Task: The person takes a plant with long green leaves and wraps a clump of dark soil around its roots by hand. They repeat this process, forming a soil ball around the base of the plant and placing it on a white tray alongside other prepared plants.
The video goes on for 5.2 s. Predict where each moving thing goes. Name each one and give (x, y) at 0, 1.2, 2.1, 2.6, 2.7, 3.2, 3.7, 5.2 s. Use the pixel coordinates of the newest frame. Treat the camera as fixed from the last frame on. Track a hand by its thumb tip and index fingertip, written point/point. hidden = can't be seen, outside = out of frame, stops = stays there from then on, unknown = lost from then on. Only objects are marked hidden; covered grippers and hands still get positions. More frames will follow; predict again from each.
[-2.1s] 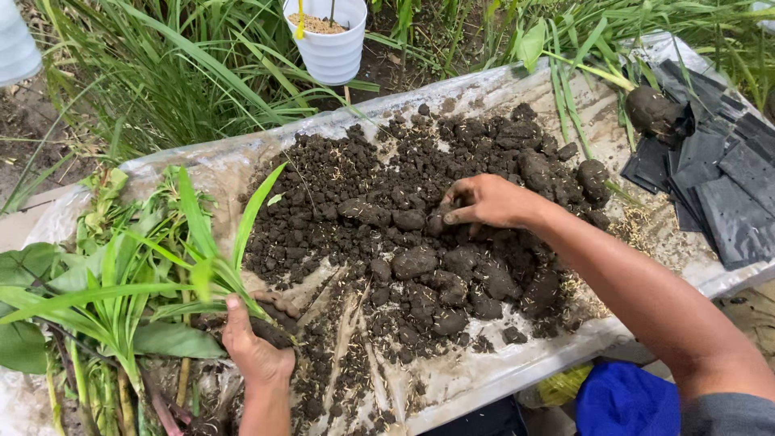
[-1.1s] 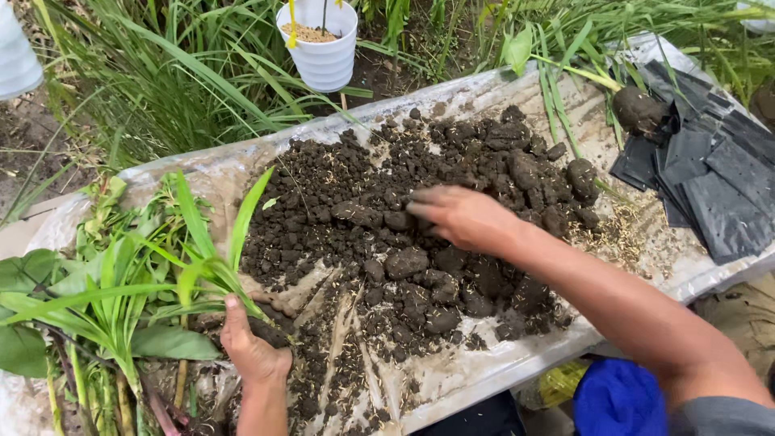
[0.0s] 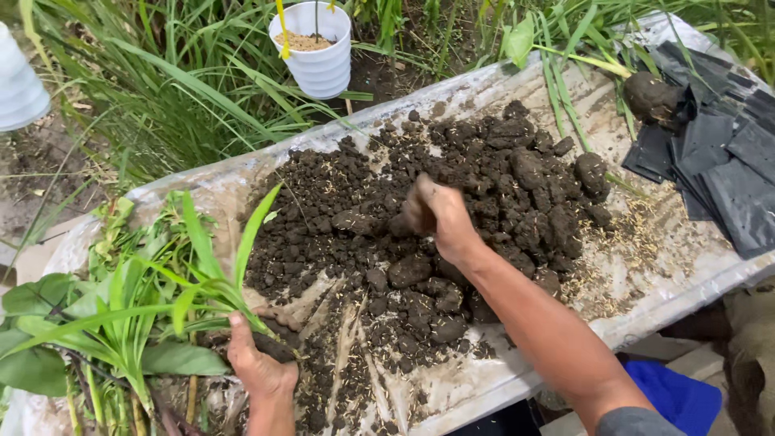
dark soil clump: (415, 214) (405, 242) (406, 266) (392, 284) (377, 280) (384, 285) (374, 287) (365, 317)
right hand: (425, 180)/(426, 216) (396, 233)/(395, 222) (382, 290)/(392, 270) (382, 264)/(389, 297) (373, 277)/(362, 271) (365, 302)/(367, 290) (362, 304)/(357, 288) (351, 308)/(340, 308)

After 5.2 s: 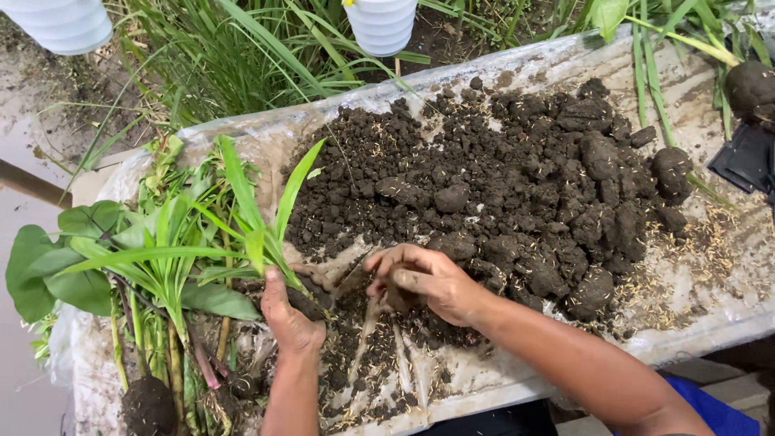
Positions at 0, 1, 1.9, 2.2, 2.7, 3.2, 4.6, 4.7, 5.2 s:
long-leaved green plant with soil root ball: (270, 248) (285, 253) (287, 264) (274, 263) (288, 264) (284, 264) (261, 266) (266, 267) (277, 271)
dark soil clump: (402, 288) (365, 281) (343, 297) (331, 285) (335, 288) hidden hidden hidden hidden
left hand: (268, 268)/(304, 271) (273, 266)/(309, 271) (334, 272)/(311, 261) (312, 268)/(299, 264) (321, 269)/(306, 262) (326, 272)/(305, 259) (256, 266)/(294, 267) (262, 266)/(302, 270) (317, 266)/(307, 265)
right hand: (390, 277)/(377, 275) (368, 307)/(366, 260) (326, 304)/(320, 282) (335, 297)/(338, 255) (336, 311)/(334, 268) (325, 314)/(323, 273) (323, 323)/(326, 283) (328, 315)/(328, 286) (325, 312)/(329, 281)

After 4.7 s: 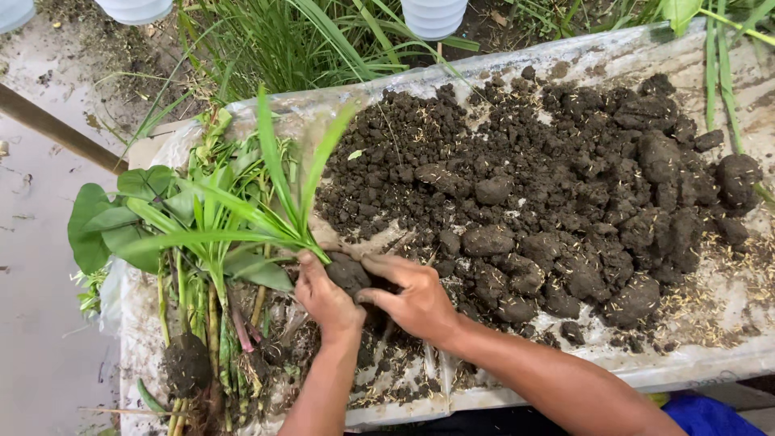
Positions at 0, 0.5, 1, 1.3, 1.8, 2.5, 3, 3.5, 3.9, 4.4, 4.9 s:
oblong dark soil clump: (659, 156) (659, 156) (659, 156) (659, 156) (659, 156) (659, 156) (643, 157) (628, 157) (618, 157) (619, 156) (571, 175)
left hand: (304, 240)/(340, 248) (354, 246)/(345, 243) (345, 244)/(338, 238) (342, 241)/(332, 232) (344, 242)/(337, 236) (340, 240)/(328, 231) (339, 239)/(331, 233) (338, 238)/(331, 231) (342, 240)/(335, 232) stops
right hand: (361, 294)/(363, 266) (360, 291)/(365, 261) (563, 158)/(558, 146) (554, 205)/(562, 159) (602, 194)/(600, 142) (493, 201)/(489, 175) (630, 159)/(691, 173) (640, 174)/(635, 118) (616, 170)/(617, 155) (596, 162)/(621, 171) (558, 189)/(576, 192)

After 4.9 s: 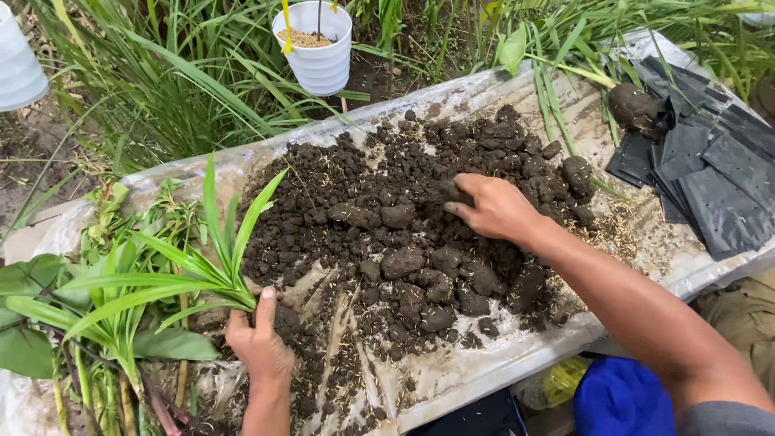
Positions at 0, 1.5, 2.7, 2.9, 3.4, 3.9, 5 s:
oblong dark soil clump: (453, 194) (405, 205) (407, 228) (416, 238) (402, 245) (401, 219) (329, 307)
left hand: (269, 291)/(261, 285) (268, 292)/(258, 286) (272, 296)/(263, 294) (271, 296)/(262, 294) (274, 296)/(263, 293) (273, 296)/(263, 290) (247, 301)/(265, 294)
right hand: (450, 207)/(464, 207) (409, 178)/(392, 171) (390, 228)/(395, 217) (423, 200)/(430, 244) (387, 229)/(379, 226) (410, 193)/(390, 200) (340, 328)/(330, 288)

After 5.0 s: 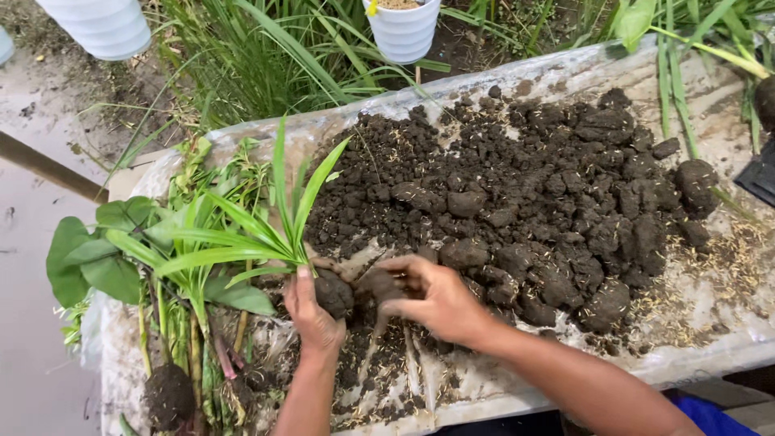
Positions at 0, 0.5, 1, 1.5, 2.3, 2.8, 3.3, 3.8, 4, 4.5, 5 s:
long-leaved green plant with soil root ball: (297, 254) (295, 262) (308, 260) (299, 266) (302, 269) (302, 263) (309, 264) (330, 268) (333, 266) stops
oblong dark soil clump: (380, 288) (350, 291) (360, 292) hidden hidden hidden hidden hidden hidden hidden hidden
left hand: (303, 267)/(320, 263) (337, 274)/(327, 262) (359, 278)/(336, 264) (341, 278)/(331, 270) (339, 283)/(332, 275) (325, 280)/(327, 266) (309, 282)/(340, 269) (319, 285)/(350, 277) (321, 288)/(338, 274) (335, 295)/(331, 266) (325, 287)/(333, 267)
right hand: (388, 312)/(383, 269) (342, 299)/(347, 269) (343, 304)/(347, 267) (349, 322)/(346, 275) (347, 320)/(348, 271) (341, 317)/(342, 270) (350, 313)/(350, 265) (344, 315)/(356, 262) (354, 289)/(355, 256) (356, 294)/(354, 256) (353, 301)/(354, 267)

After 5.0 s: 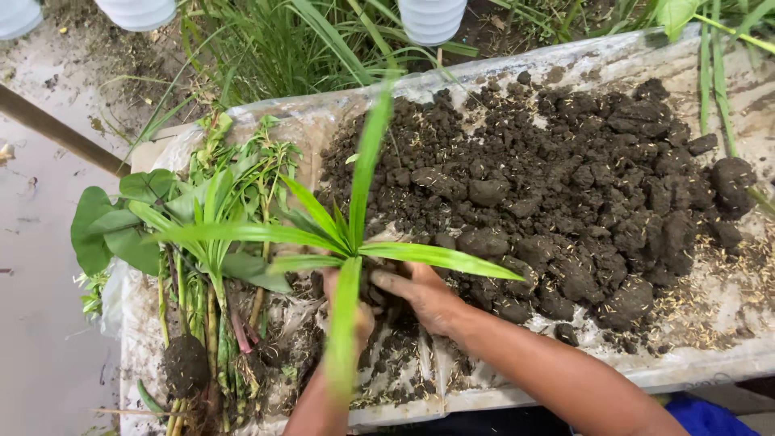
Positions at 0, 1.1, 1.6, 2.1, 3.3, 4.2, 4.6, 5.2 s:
long-leaved green plant with soil root ball: (354, 252) (396, 236) (363, 234) (359, 237) (359, 237) (356, 242) stops
left hand: (339, 268)/(348, 249) (383, 260)/(377, 223) (364, 264)/(354, 235) (352, 267)/(356, 244) (355, 254)/(371, 251) (348, 253)/(372, 252) (365, 267)/(378, 257) (339, 269)/(337, 245)
right hand: (368, 283)/(370, 249) (395, 248)/(384, 250) (384, 263)/(374, 239) (378, 258)/(370, 243) (361, 278)/(369, 247) (365, 284)/(370, 243) (375, 280)/(377, 247) (378, 273)/(370, 253)

